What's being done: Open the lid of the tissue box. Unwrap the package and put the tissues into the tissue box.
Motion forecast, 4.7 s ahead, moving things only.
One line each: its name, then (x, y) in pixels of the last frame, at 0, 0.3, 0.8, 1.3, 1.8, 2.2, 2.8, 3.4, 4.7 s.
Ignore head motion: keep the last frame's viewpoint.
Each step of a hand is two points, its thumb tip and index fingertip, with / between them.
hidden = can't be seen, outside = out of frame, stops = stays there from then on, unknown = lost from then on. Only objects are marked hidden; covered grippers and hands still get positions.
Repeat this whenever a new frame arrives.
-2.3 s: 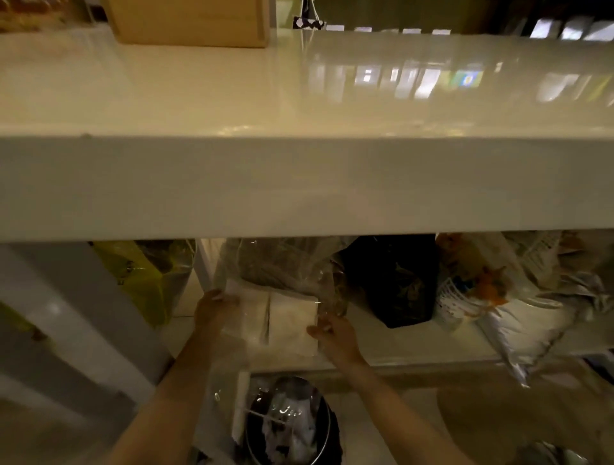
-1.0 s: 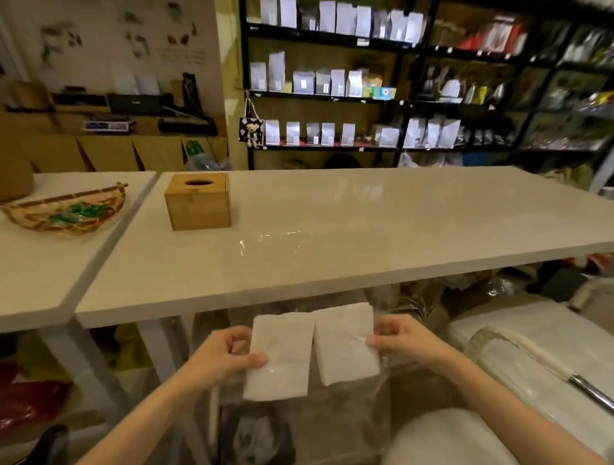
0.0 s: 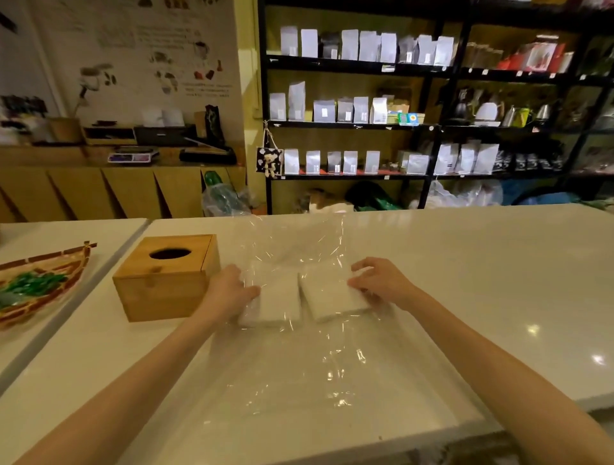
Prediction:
clear plastic tissue bag: (299, 312) (300, 312) (292, 314) (279, 296) stops
bamboo tissue box lid: (170, 255) (170, 255) (170, 255) (170, 255) (169, 255) (170, 255) (165, 239) (178, 219) (175, 217)
left hand: (258, 289)/(245, 278) (257, 286)/(243, 265) (266, 288)/(254, 273) (261, 269)/(265, 237) (164, 288)/(150, 237) (157, 272)/(150, 237) (147, 230)/(152, 231) (150, 196)/(162, 213) (306, 345)/(317, 335)
right hand: (348, 284)/(351, 274) (338, 278)/(350, 256) (346, 273)/(339, 275) (308, 249)/(304, 246) (177, 282)/(190, 234) (175, 277)/(188, 237) (165, 233)/(181, 241) (189, 214)/(190, 221) (319, 285)/(316, 263)

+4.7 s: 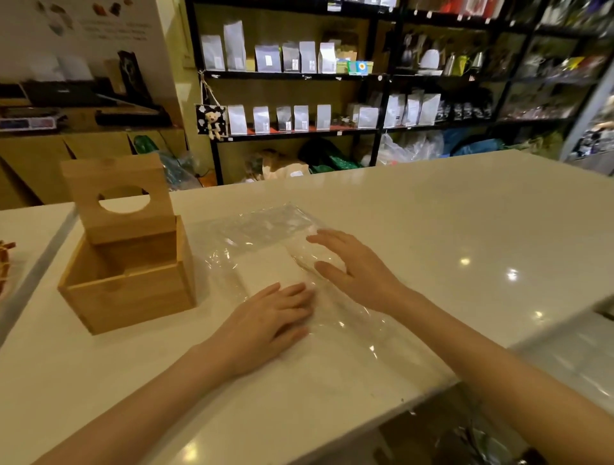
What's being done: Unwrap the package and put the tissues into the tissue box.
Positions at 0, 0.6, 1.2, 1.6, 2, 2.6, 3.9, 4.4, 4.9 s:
clear plastic tissue bag: (293, 292) (304, 277) (292, 285) (304, 285) (306, 287) (296, 272) stops
stack of white tissues: (271, 273) (271, 273) (285, 282) (325, 336) (342, 378) (303, 266) (141, 256) (144, 266) (148, 267)
left hand: (313, 325)/(318, 310) (296, 280)/(305, 257) (247, 264)/(248, 249) (264, 279)/(254, 263) (279, 286)/(266, 256) (232, 208)/(295, 252) (99, 220)/(90, 229) (117, 246)/(102, 253) (126, 244)/(97, 246)
right hand: (315, 259)/(307, 235) (302, 325)/(288, 280) (280, 322)/(273, 281) (330, 423)/(314, 340) (371, 434)/(345, 393) (331, 245)/(314, 247) (157, 219)/(164, 221) (161, 233)/(168, 236) (170, 232)/(172, 233)

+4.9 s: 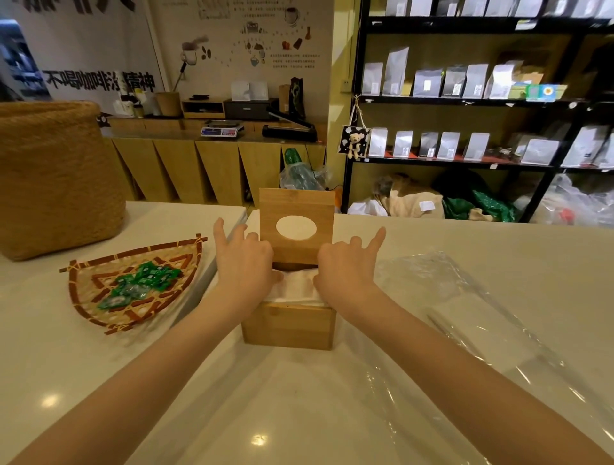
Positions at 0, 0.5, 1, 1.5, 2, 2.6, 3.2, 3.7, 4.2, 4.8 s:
clear plastic tissue bag: (451, 345) (451, 345) (451, 345) (451, 345) (451, 345) (451, 384) (434, 369) (435, 368) (441, 377) (433, 352)
stack of white tissues: (294, 289) (292, 286) (292, 288) (309, 289) (286, 285) stops
stack of white tissues: (482, 331) (482, 331) (482, 331) (482, 331) (482, 331) (482, 331) (480, 328) (508, 358) outside outside
left hand: (286, 266)/(263, 261) (267, 292)/(271, 278) (254, 281)/(261, 269) (313, 278)/(296, 264) outside/(577, 398) (531, 417)/(546, 384) (468, 306)/(474, 286) (449, 322)/(467, 304) (489, 367)/(470, 311) (511, 330)/(500, 304)
right hand: (325, 266)/(327, 269) (314, 301)/(317, 286) (326, 293)/(330, 285) (332, 267)/(332, 256) (598, 398)/(577, 380) outside/(498, 427) (483, 350)/(477, 321) (517, 415)/(493, 346) outside outside

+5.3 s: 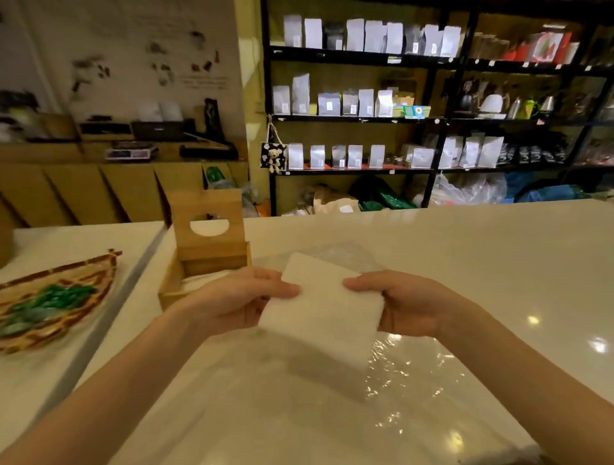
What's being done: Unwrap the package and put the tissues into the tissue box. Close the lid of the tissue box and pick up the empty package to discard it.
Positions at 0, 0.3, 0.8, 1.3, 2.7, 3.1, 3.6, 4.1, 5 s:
stack of white tissues: (323, 309) (240, 265) (205, 259) (208, 265) (210, 277) (210, 279) (212, 268) stops
bamboo tissue box lid: (209, 225) (209, 225) (209, 225) (209, 225) (209, 225) (209, 225) (211, 225) (211, 225) (208, 264)
left hand: (302, 295)/(309, 296) (221, 262)/(227, 255) (183, 244)/(178, 249) (184, 249)/(180, 252) (177, 286)/(192, 273) (171, 286)/(193, 276) (190, 231)/(188, 176) (191, 230)/(196, 188) (191, 288)/(193, 259)
right hand: (346, 285)/(327, 285) (269, 260)/(263, 259) (233, 236)/(235, 244) (235, 251)/(241, 250) (241, 284)/(244, 276) (239, 288)/(245, 281) (230, 213)/(233, 172) (222, 206)/(212, 183) (224, 284)/(223, 282)

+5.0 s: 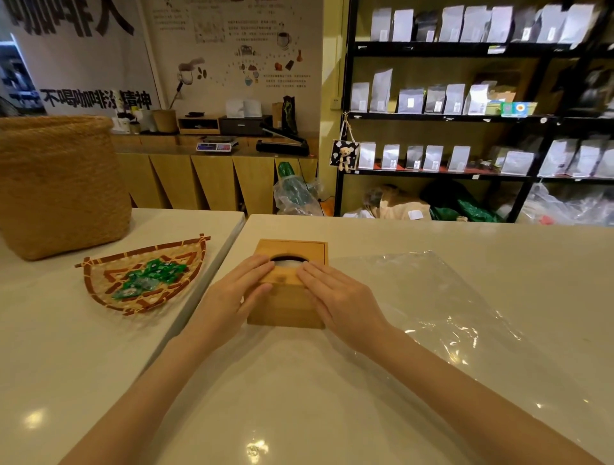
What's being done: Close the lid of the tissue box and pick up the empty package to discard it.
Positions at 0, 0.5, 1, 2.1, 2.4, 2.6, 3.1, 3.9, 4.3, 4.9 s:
clear plastic tissue bag: (427, 340) (427, 340) (432, 346) (460, 302) (469, 286) (477, 286) (485, 250) (447, 283) (438, 305) (462, 304)
left hand: (272, 282)/(276, 254) (406, 350)/(375, 308) (399, 330)/(378, 299) (395, 235)/(396, 211) (407, 234)/(406, 227) (421, 234)/(422, 227) (395, 196)/(423, 242) (400, 223)/(402, 239) (392, 222)/(391, 209) (401, 270)/(399, 270)
right hand: (304, 284)/(300, 280) (449, 296)/(442, 291) (486, 323)/(507, 315) (566, 267)/(558, 256) (537, 274)/(529, 236) (489, 260)/(480, 236) (551, 218)/(539, 220) (524, 261)/(498, 257) (527, 263)/(502, 252) (524, 279)/(520, 278)

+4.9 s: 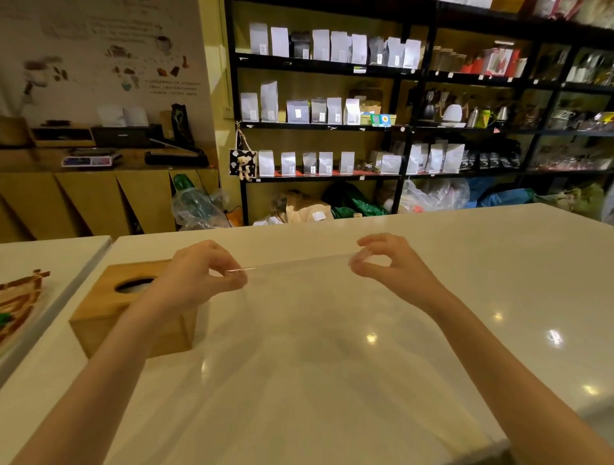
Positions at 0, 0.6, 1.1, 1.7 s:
clear plastic tissue bag: (299, 297) outside outside outside
left hand: (249, 275)/(249, 275) outside outside outside
right hand: (350, 265)/(347, 265) (311, 361)/(295, 383) outside outside

